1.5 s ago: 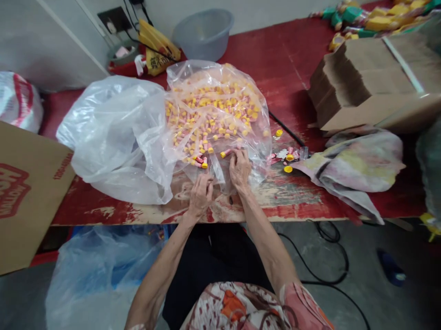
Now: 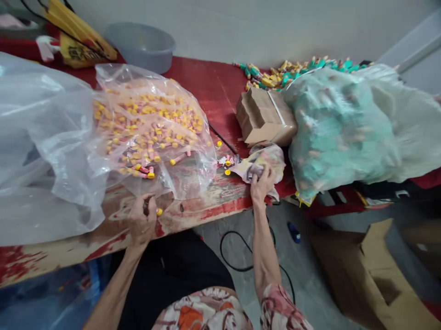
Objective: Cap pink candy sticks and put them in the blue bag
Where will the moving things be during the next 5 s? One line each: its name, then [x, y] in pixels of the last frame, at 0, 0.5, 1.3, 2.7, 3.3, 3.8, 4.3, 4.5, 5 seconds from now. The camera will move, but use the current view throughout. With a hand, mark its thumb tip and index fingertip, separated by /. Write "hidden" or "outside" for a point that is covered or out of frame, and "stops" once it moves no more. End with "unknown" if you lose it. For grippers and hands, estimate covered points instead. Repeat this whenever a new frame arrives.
left hand: [150, 198]/[153, 195] [150, 197]/[153, 196] [160, 202]/[163, 197] [157, 198]/[156, 195] [156, 198]/[155, 194] [166, 204]/[170, 199] [158, 206]/[162, 201] [161, 203]/[166, 198] [160, 205]/[165, 198]
right hand: [257, 172]/[262, 166] [265, 171]/[263, 173] [249, 178]/[247, 173] [236, 168]/[238, 166] [257, 172]/[256, 167] [211, 168]/[205, 164] [187, 166]/[184, 167] [195, 160]/[190, 158] [190, 155]/[190, 158]

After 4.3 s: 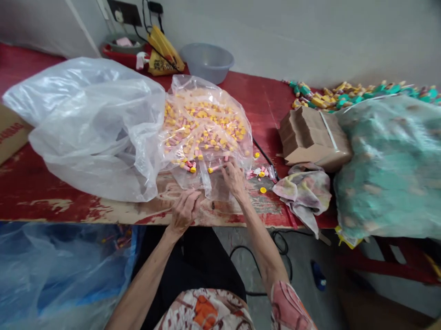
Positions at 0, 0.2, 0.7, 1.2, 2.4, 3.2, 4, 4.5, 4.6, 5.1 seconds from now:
pink candy stick with yellow end: hidden hidden [233, 159] [211, 171] [199, 177] hidden [189, 179] [177, 186] [177, 185] hidden
clear plastic tube cap: hidden hidden hidden hidden hidden [169, 190] [178, 184] [167, 186] [168, 185] hidden
left hand: [197, 196]/[201, 192] [199, 195]/[203, 191] [197, 195]/[202, 191] [196, 196]/[200, 191] [131, 164]/[136, 156] [178, 186]/[175, 184] [182, 191]/[184, 184] [178, 185]/[172, 184] [179, 184]/[174, 184] [183, 186]/[183, 185]
right hand: [223, 168]/[220, 168] [232, 164]/[227, 161] [229, 158]/[228, 161] [214, 169]/[211, 173] [196, 177]/[197, 180] unknown

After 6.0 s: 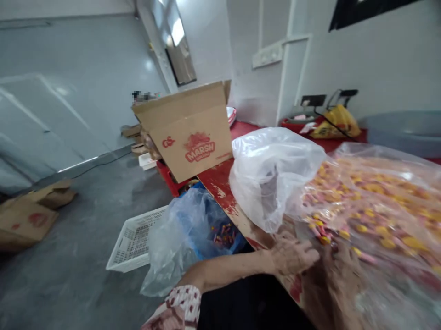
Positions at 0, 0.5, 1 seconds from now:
left hand: [313, 260]/[307, 255] [319, 259]/[317, 259] [301, 229]/[299, 233]
right hand: [327, 244]/[327, 239] [326, 243]/[334, 236] [332, 257]/[326, 251]

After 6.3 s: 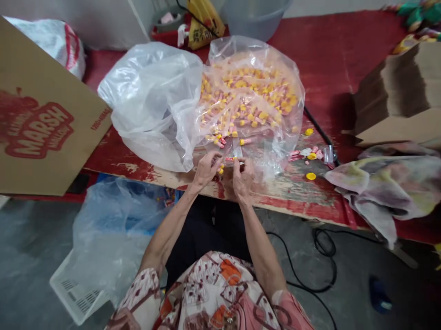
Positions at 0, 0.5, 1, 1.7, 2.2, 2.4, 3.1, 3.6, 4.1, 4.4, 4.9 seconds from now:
pink candy stick with yellow end: [221, 171] hidden hidden hidden hidden hidden hidden [211, 183] [174, 190] hidden hidden
pink candy stick with yellow end: [231, 159] [230, 161] [228, 160] [229, 163] [216, 166] hidden hidden hidden [173, 184] hidden hidden
left hand: [222, 158]/[220, 158] [222, 161]/[224, 162] [228, 165]/[229, 164] [225, 166]/[227, 165] [210, 167]/[214, 169] [216, 169]/[218, 172] [216, 170]/[219, 168] [209, 172]/[208, 171] [169, 181]/[171, 182] [158, 196]/[157, 198] [183, 149]/[188, 142]

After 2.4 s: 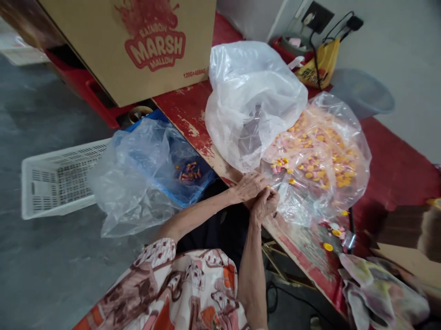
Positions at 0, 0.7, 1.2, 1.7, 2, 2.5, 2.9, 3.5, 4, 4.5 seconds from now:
pink candy stick with yellow end: hidden hidden [248, 191] [217, 175] hidden hidden hidden hidden hidden hidden
clear plastic tube cap: hidden hidden hidden hidden hidden hidden [229, 140] [257, 175] hidden hidden
left hand: [264, 185]/[262, 188] [264, 186]/[264, 185] [253, 182]/[253, 181] [221, 165]/[218, 166] [195, 167]/[192, 167] [241, 147]/[249, 145] [235, 141]/[234, 137] [265, 178]/[259, 173] [259, 182]/[260, 181] [260, 182]/[261, 181]

